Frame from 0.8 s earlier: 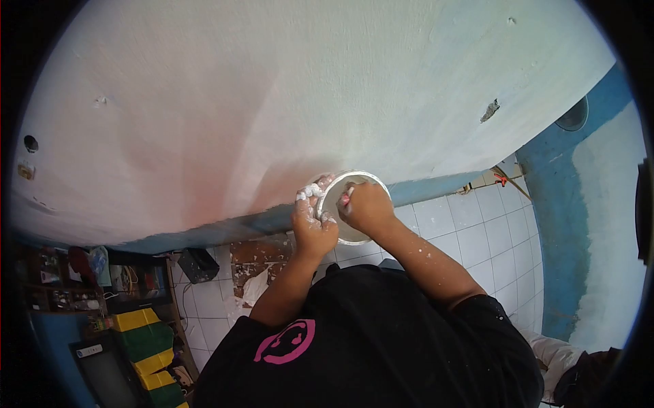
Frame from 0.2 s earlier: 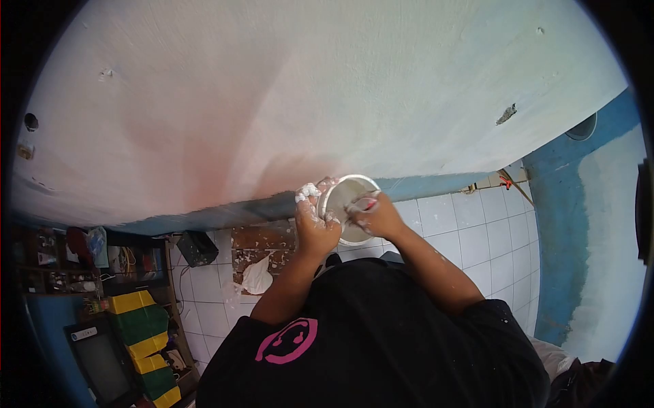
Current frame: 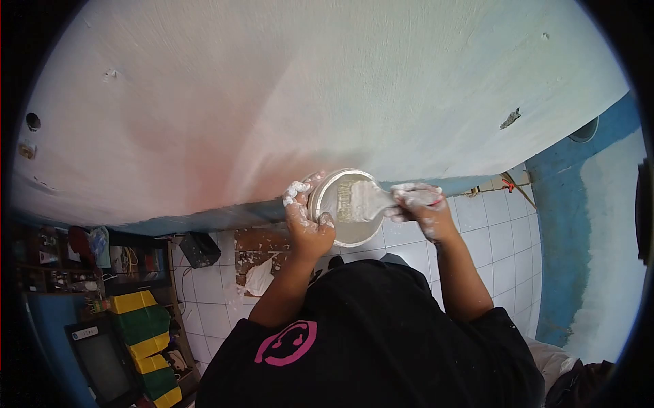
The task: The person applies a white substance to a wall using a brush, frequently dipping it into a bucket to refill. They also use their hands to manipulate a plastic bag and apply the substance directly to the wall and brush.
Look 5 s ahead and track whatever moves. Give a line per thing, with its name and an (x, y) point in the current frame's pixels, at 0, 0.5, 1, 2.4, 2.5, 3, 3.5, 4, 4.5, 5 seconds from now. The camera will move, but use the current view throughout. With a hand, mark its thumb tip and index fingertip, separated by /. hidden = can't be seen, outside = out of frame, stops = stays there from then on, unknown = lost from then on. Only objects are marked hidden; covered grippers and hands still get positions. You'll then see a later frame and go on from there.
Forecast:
white plastic bucket: (346, 208) (349, 205) (403, 190) (418, 192) (420, 192) (416, 194) (425, 188) (442, 177) (418, 180) (354, 213)
wide paint-covered brush: (376, 201) (402, 208) (555, 104) (516, 46) (508, 89) (529, 51) (491, 79) (518, 110) (462, 105) (378, 123)
left hand: (322, 216)/(310, 186) (321, 209)/(315, 173) (366, 195)/(365, 158) (386, 196)/(384, 165) (386, 195)/(385, 163) (385, 193)/(386, 162) (391, 191)/(391, 159) (410, 191)/(406, 161) (375, 207)/(336, 166) (317, 223)/(307, 180)
right hand: (400, 198)/(394, 193) (434, 211)/(424, 203) (569, 151)/(569, 129) (520, 111)/(514, 87) (518, 129)/(510, 107) (530, 123)/(531, 105) (501, 137)/(497, 128) (515, 149)/(522, 147) (483, 145)/(488, 139) (419, 141)/(410, 140)

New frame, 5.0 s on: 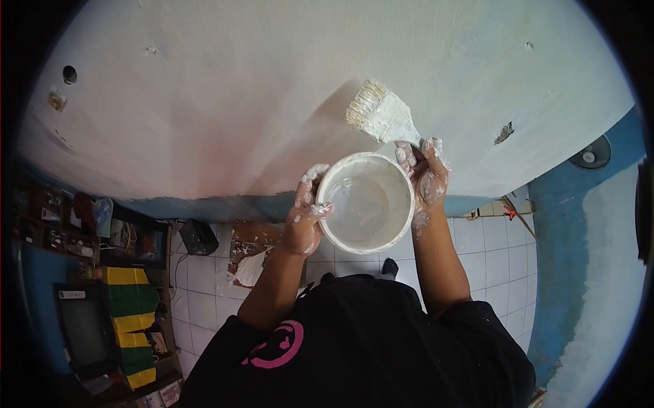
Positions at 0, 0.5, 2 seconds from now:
white plastic bucket: (365, 203) (366, 211) (394, 199)
wide paint-covered brush: (394, 124) (420, 140) (383, 193)
left hand: (330, 207)/(325, 168) (329, 217)/(339, 170) (360, 208)/(365, 170)
right hand: (430, 144)/(421, 143) (452, 173)/(452, 167) (394, 206)/(394, 193)

